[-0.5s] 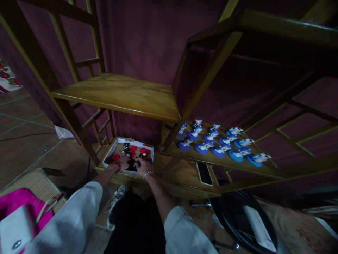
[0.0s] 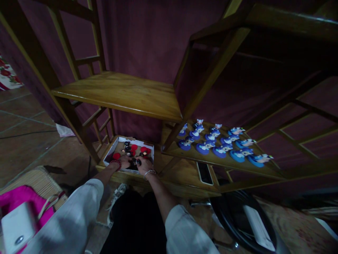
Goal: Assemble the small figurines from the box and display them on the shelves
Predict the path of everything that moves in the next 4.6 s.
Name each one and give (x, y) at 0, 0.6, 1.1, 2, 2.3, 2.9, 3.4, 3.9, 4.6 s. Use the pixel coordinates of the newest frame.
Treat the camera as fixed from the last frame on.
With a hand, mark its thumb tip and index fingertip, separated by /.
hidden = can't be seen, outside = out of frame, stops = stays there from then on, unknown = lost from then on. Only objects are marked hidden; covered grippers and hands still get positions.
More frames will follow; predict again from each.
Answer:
small black-haired figurine: (138, 163) (139, 162) (139, 162) (141, 164) (139, 168) (138, 178) (143, 189) (142, 198) (134, 210)
round black figurine base: (133, 167) (131, 163) (130, 162) (128, 168) (125, 175) (119, 192) (121, 203) (125, 203) (124, 217)
left hand: (135, 159)/(134, 158) (130, 161)/(132, 161) (129, 160)/(132, 157) (126, 165)/(128, 160) (123, 172)/(126, 163) (116, 187)/(122, 171) (120, 194)/(125, 178) (123, 194)/(128, 181) (119, 204)/(126, 190)
right hand: (138, 164)/(136, 159) (137, 163)/(137, 159) (136, 163)/(135, 159) (136, 166)/(136, 160) (135, 171)/(134, 163) (134, 183)/(132, 170) (137, 194)/(132, 181) (139, 202)/(130, 194) (133, 216)/(119, 210)

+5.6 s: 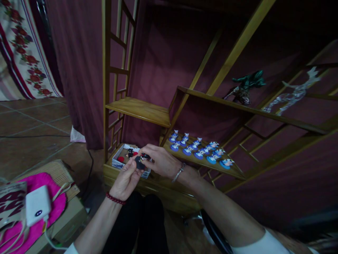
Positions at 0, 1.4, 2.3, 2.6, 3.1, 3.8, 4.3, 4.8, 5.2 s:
small black-haired figurine: (145, 157) (138, 153) (137, 152) (137, 153) (138, 154) (140, 156) stops
left hand: (137, 160)/(139, 155) (135, 161)/(136, 155) (131, 161)/(132, 158) (132, 162)/(134, 158) (132, 161)/(133, 157) (133, 161)/(137, 158) (135, 162)/(140, 160) (134, 163)/(139, 159) (134, 163)/(137, 158)
right hand: (143, 160)/(138, 158) (138, 157)/(135, 154) (137, 160)/(130, 148) (136, 161)/(132, 151) (138, 160)/(132, 151) (141, 161)/(134, 155) stops

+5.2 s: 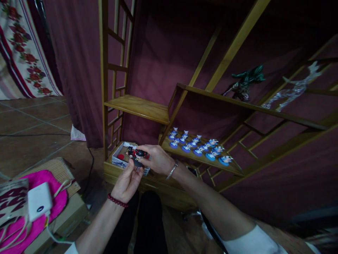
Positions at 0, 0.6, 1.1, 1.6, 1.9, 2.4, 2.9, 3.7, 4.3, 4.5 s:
small black-haired figurine: (139, 153) (137, 150) (136, 148) (137, 145) (136, 142) (135, 142) (133, 142) stops
round black figurine base: (137, 162) (135, 159) (133, 156) (133, 154) (133, 151) (133, 150) stops
left hand: (133, 160)/(136, 154) (131, 156)/(135, 152) (130, 153)/(133, 149) (130, 151)/(133, 147) (130, 149)/(132, 146) (129, 149)/(131, 145) (129, 149)/(131, 145) (125, 147)/(127, 143) stops
right hand: (140, 159)/(134, 153) (141, 157)/(131, 143) (139, 156)/(134, 140) (138, 151)/(133, 137) (136, 148)/(131, 137) (135, 147)/(130, 138) (134, 148)/(129, 140) (133, 149)/(129, 132) (131, 147)/(127, 135) (132, 147)/(127, 138)

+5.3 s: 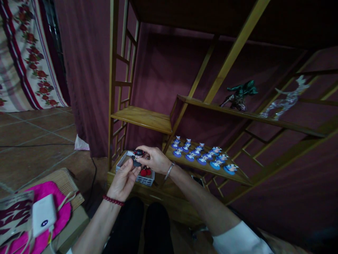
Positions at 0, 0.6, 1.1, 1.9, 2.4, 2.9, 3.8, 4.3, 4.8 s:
small black-haired figurine: (139, 154) (138, 151) (135, 148) (134, 142) (133, 141) (135, 141) (135, 140) (133, 139) (130, 137)
round black figurine base: (136, 162) (136, 160) (134, 155) (134, 148) (134, 147) (135, 148) (135, 147) (133, 146) (130, 144)
left hand: (133, 160)/(135, 157) (132, 158)/(134, 154) (131, 153)/(134, 149) (130, 146)/(132, 144) (130, 146)/(131, 143) (130, 148)/(133, 144) (132, 147)/(132, 143) (130, 146)/(130, 142) (127, 145)/(128, 140)
right hand: (138, 160)/(134, 154) (139, 159)/(133, 147) (136, 160)/(135, 144) (134, 151)/(132, 145) (134, 151)/(132, 144) (134, 151)/(132, 140) (135, 150)/(133, 139) (133, 149)/(131, 138) (130, 147)/(128, 138)

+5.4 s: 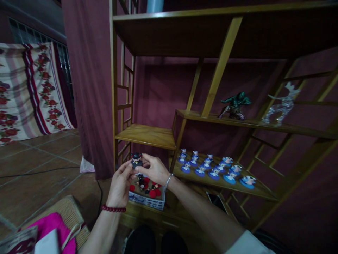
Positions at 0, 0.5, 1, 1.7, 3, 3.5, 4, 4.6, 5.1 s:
small black-haired figurine: (136, 158) (137, 156) (137, 152) (139, 144) (141, 131) stops
round black figurine base: (137, 165) (138, 162) (138, 159) (139, 150) (140, 137) stops
left hand: (134, 165)/(133, 160) (134, 163)/(133, 158) (135, 159)/(133, 155) (136, 151)/(133, 147) (141, 140)/(138, 134) (140, 139)/(137, 132) (140, 139)/(139, 133) stops
right hand: (137, 169)/(134, 158) (137, 167)/(135, 158) (137, 163)/(135, 154) (138, 153)/(136, 145) (140, 138)/(139, 133) (140, 137)/(140, 132) (139, 138)/(139, 133) (140, 137)/(140, 133) (138, 136)/(138, 133)

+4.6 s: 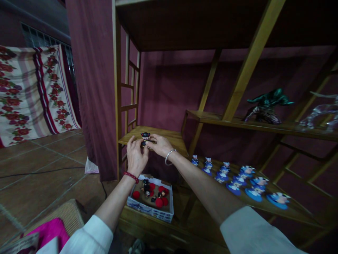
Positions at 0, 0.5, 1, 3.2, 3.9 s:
right hand: (146, 143)/(146, 138) (144, 141)/(144, 138) (145, 142)/(143, 137) (145, 145)/(145, 136) (158, 142)/(153, 139)

